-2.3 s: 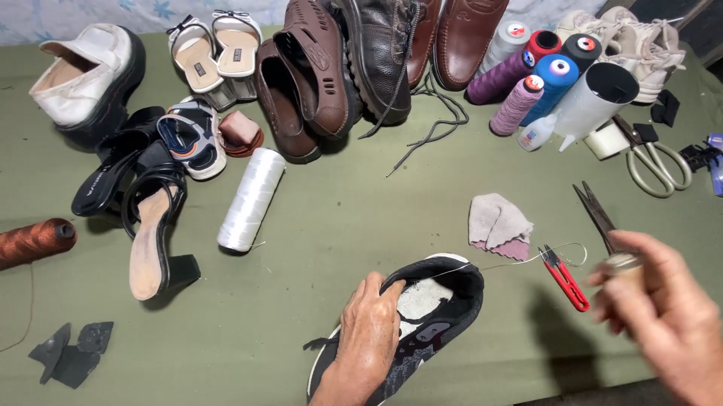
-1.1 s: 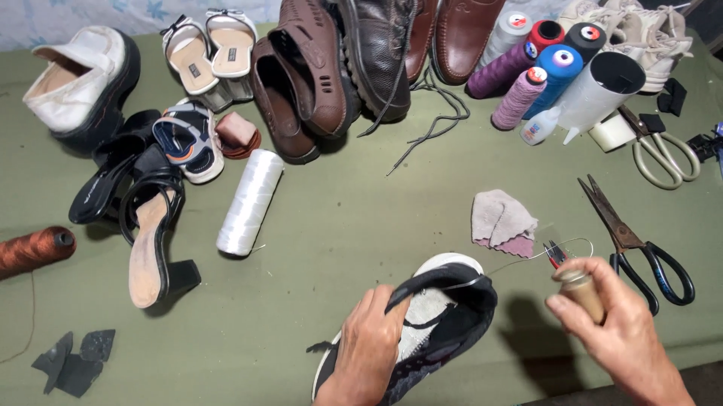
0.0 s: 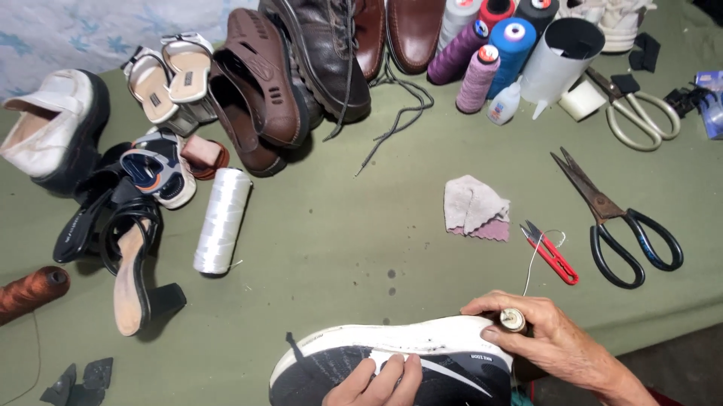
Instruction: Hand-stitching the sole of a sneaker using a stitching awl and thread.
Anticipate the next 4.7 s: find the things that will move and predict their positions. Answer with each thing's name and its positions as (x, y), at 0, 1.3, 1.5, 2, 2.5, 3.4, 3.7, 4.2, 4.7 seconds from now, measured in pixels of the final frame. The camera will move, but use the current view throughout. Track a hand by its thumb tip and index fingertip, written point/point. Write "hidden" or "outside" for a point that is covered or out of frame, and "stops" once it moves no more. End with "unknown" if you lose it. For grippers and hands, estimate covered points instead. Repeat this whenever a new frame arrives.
black sneaker with white sole: (390, 367) (394, 355) (382, 336) (380, 337) (379, 336) (336, 314) (348, 302) (343, 299) (321, 327)
wooden-handled stitching awl: (513, 320) (530, 324) (524, 353) (433, 322) (427, 316) (488, 284) (442, 255) (419, 267) (387, 330)
left hand: (409, 369)/(410, 357) (384, 344)/(381, 357) (363, 312)/(382, 295) (355, 314)/(382, 285) (352, 307)/(379, 281) (331, 297)/(318, 328) (321, 292)/(325, 307) (389, 333)/(398, 327) (380, 380)/(334, 403)
right hand: (482, 331)/(465, 321) (536, 352)/(533, 312) (539, 375)/(520, 332) (461, 342)/(435, 322) (460, 335)/(427, 314) (502, 301)/(482, 283) (447, 266)/(434, 255) (425, 275)/(415, 269) (395, 342)/(384, 332)

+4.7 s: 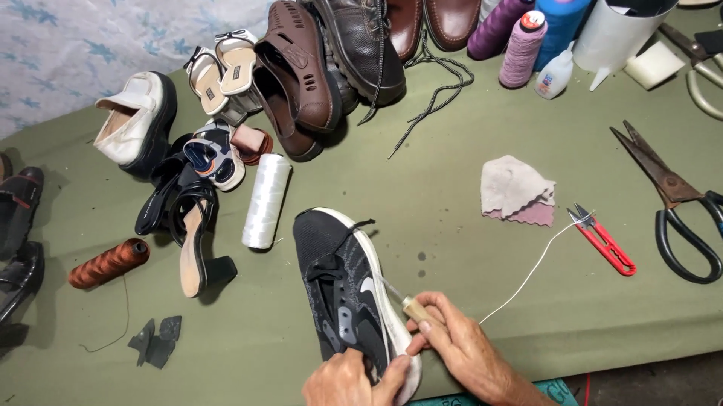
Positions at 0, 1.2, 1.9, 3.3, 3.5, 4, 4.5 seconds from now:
black sneaker with white sole: (352, 302) (374, 296) (378, 297) (391, 295) (392, 295) (383, 266) (390, 276)
wooden-handled stitching awl: (413, 309) (458, 343) (454, 344) (448, 343) (451, 346) (442, 337) (445, 353)
left hand: (407, 357)/(363, 373) (356, 333)/(366, 336) (360, 333)/(365, 340) (384, 335)/(354, 346) (385, 335)/(354, 348) (383, 333)/(356, 344) (367, 325)/(370, 331)
right hand: (420, 321)/(412, 311) (464, 355)/(455, 334) (464, 353)/(454, 335) (490, 338)/(454, 335) (459, 352)/(455, 342) (446, 342)/(446, 329) (445, 358)/(445, 344)

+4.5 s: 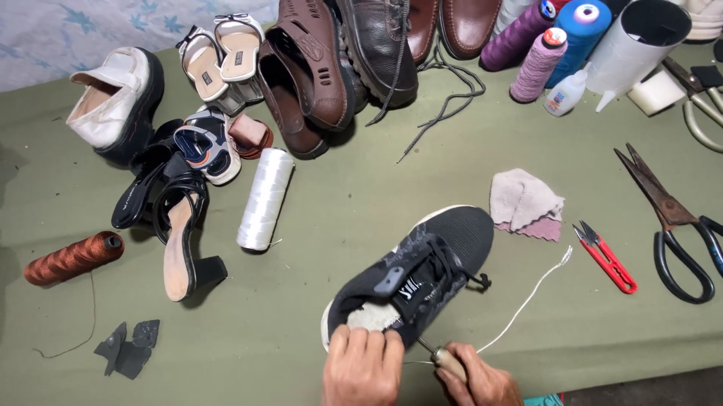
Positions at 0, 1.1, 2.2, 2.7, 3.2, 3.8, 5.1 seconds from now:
wooden-handled stitching awl: (445, 361) (444, 358) (438, 347) (433, 345) (436, 355) (438, 365) (437, 358)
length of white thread: (522, 307) (522, 307) (506, 300) (517, 306) (517, 306) (517, 306) (349, 299)
left hand: (386, 334)/(385, 340) (392, 342)/(395, 340) (365, 353)/(384, 330) (414, 371)/(415, 345) (398, 372)/(396, 342) (394, 377)/(392, 347) outside/(333, 381)
right hand: (446, 366)/(446, 352) (441, 368)/(442, 356) (456, 337)/(447, 346) (445, 339)/(446, 349) (437, 361)/(447, 352) stops

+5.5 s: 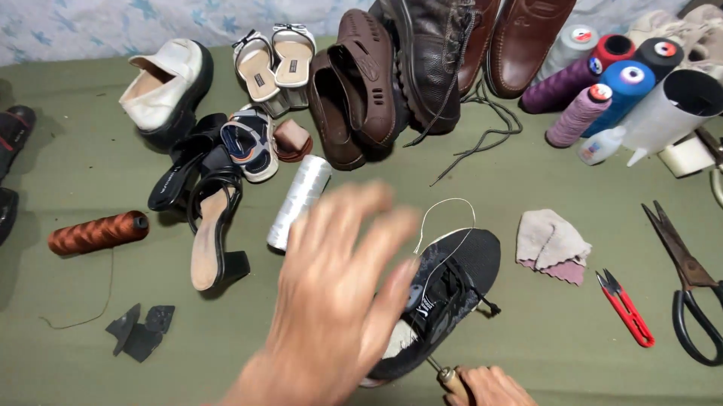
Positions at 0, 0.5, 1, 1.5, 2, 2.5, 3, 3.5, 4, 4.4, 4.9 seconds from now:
black sneaker with white sole: (441, 299) (425, 311) (429, 313) (430, 304) (413, 282) (394, 278) (408, 282) (409, 287) stops
wooden-handled stitching awl: (450, 380) (453, 386) (455, 389) (446, 385) (430, 357) (433, 354) (419, 358) stops
length of white thread: (454, 203) (454, 203) (454, 203) (454, 203) (454, 203) (441, 207) (452, 204) (445, 208) stops
left hand: (408, 259)/(410, 224) (384, 360)/(395, 362) (393, 357)/(400, 357) (385, 342)/(393, 346) unknown
right hand: (457, 382)/(472, 392) (464, 369)/(448, 377) (443, 380)/(459, 383) (448, 381)/(451, 381) (425, 366)/(436, 352) (417, 277)/(391, 283) (412, 331)/(411, 300) (410, 343)/(402, 324) (413, 344)/(392, 305) (417, 340)/(382, 300) (425, 339)/(408, 313)

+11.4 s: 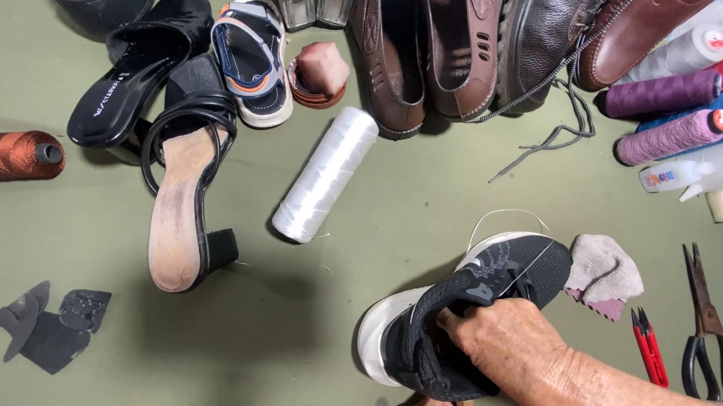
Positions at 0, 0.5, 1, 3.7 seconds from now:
black sneaker with white sole: (463, 316) (467, 315) (467, 310) (482, 317)
length of white thread: (525, 213) (528, 213) (531, 218) (558, 270)
right hand: (477, 336)/(450, 320) (491, 334)/(469, 329) (508, 346)/(495, 353) (470, 398)/(467, 391)

